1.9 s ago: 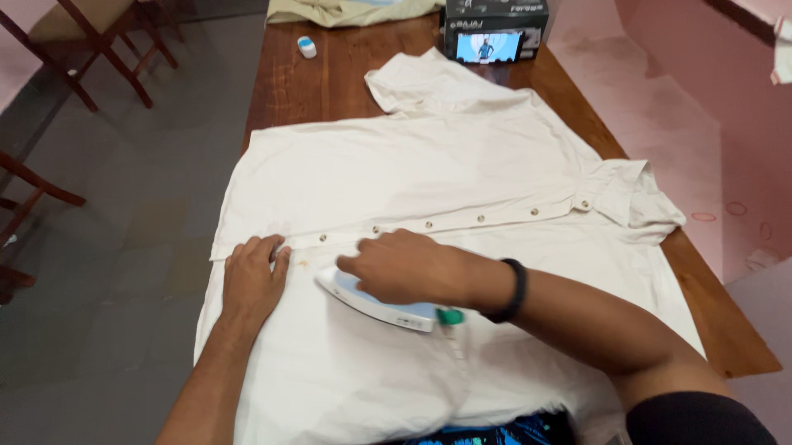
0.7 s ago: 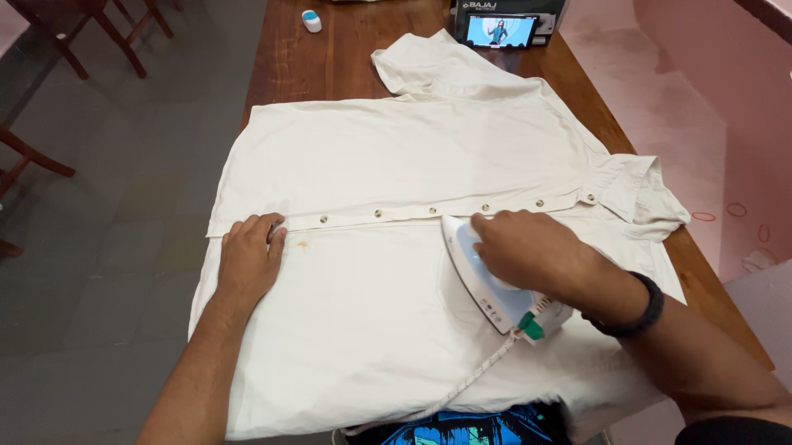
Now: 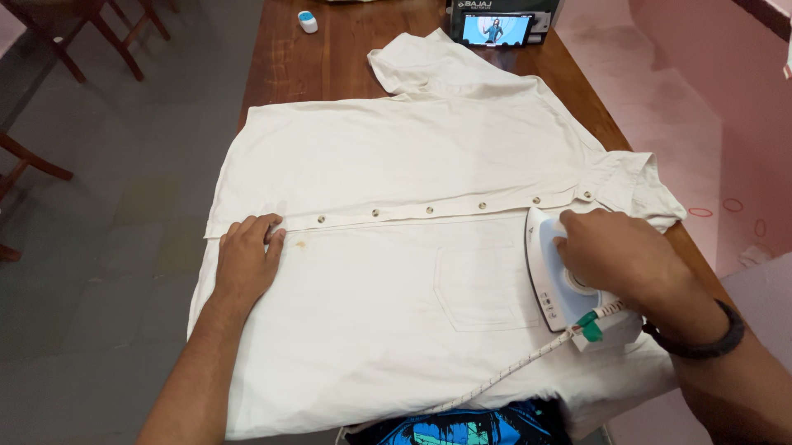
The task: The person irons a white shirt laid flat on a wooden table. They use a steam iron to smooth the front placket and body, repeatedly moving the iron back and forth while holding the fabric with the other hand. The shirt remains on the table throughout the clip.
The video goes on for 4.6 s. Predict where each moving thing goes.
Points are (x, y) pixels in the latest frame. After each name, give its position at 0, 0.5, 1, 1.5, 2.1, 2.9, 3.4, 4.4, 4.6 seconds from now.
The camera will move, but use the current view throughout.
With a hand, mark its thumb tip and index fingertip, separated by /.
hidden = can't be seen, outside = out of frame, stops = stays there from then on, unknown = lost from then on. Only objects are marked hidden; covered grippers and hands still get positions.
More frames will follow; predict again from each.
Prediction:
white and blue steam iron: (569, 277) (607, 281) (552, 287) (413, 270) (335, 283) (383, 270) (447, 268) (534, 278) (551, 277)
left hand: (281, 234)/(279, 223) (281, 233)/(277, 222) (283, 231)/(280, 220) (277, 227)/(278, 218) (266, 225)/(276, 219) (275, 227)/(279, 220) (276, 229)/(280, 222) stops
right hand: (562, 243)/(576, 245) (619, 245)/(634, 256) (539, 267)/(530, 237) (398, 263)/(383, 247) (310, 259)/(305, 254) (361, 259)/(360, 243) (428, 256)/(412, 231) (519, 260)/(502, 232) (539, 258)/(522, 228)

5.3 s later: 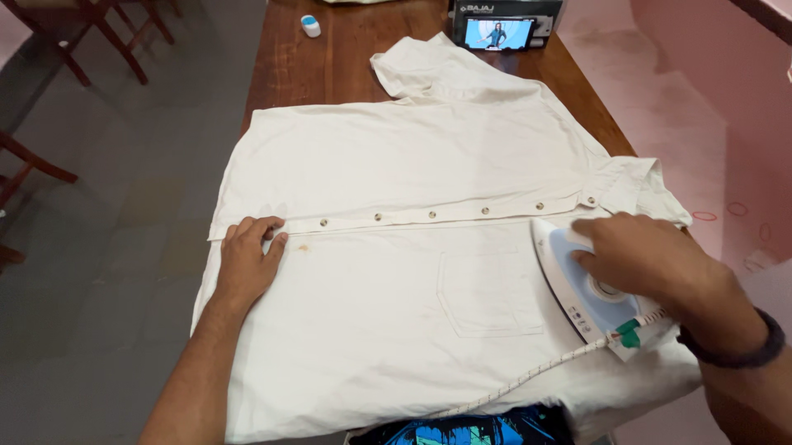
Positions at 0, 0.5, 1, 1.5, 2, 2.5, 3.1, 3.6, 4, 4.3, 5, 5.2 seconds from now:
white and blue steam iron: (592, 287) (624, 289) (501, 295) (497, 294) (497, 294) (497, 294) (481, 293) (434, 165) (450, 170) (460, 170) (501, 173) (511, 172)
left hand: (285, 238)/(282, 224) (284, 237)/(281, 225) (286, 235)/(282, 217) (262, 233)/(263, 219) (259, 229)/(260, 221) (255, 233)/(265, 222) (258, 243)/(265, 221) (338, 191)/(325, 154) (359, 192)/(333, 166) (364, 197)/(335, 170) (367, 203)/(335, 172) unknown
right hand: (583, 261)/(583, 242) (615, 261)/(626, 254) (479, 283)/(463, 238) (571, 209)/(565, 194) (592, 205)/(588, 197) (575, 211)/(591, 208) (477, 277)/(463, 241) (435, 159)/(415, 137) (451, 161)/(431, 144) (461, 162)/(441, 145) (508, 156)/(487, 139) (518, 155)/(497, 138)

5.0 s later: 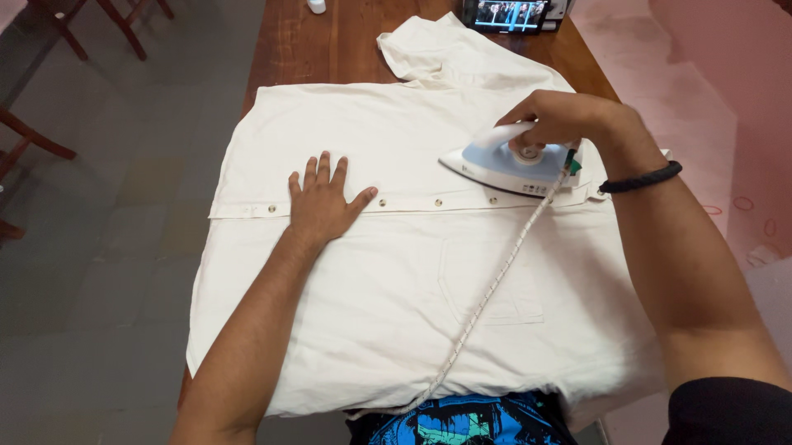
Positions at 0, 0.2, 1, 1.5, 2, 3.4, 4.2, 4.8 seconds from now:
white and blue steam iron: (512, 163) (523, 162) (553, 149) (560, 145) (539, 128) (365, 259) (527, 277) (579, 273)
right hand: (521, 146)/(500, 127) (532, 145)/(510, 127) (549, 120)/(555, 99) (559, 118)/(569, 111) (537, 112)/(545, 85) (349, 244)/(348, 226) (528, 252)/(541, 244) (592, 246)/(614, 249)

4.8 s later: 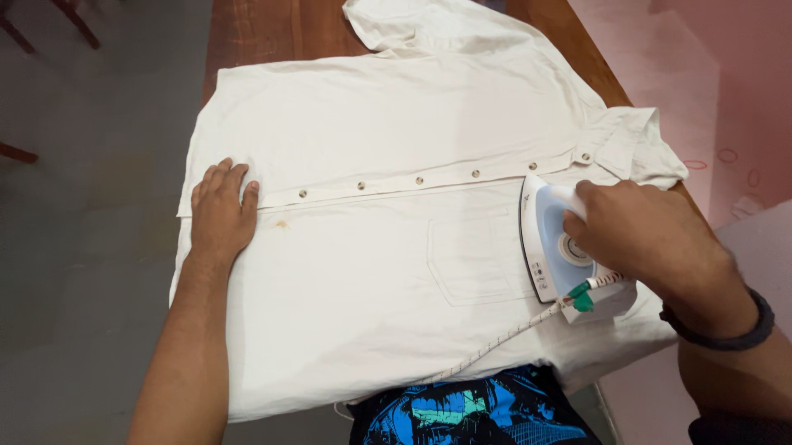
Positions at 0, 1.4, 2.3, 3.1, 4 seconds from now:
white and blue steam iron: (564, 247) (479, 245) (336, 245) (418, 246) (503, 238)
right hand: (576, 219)/(598, 220) (470, 238)/(436, 197) (318, 232)/(290, 211) (406, 227)/(381, 202) (515, 221)/(473, 184)

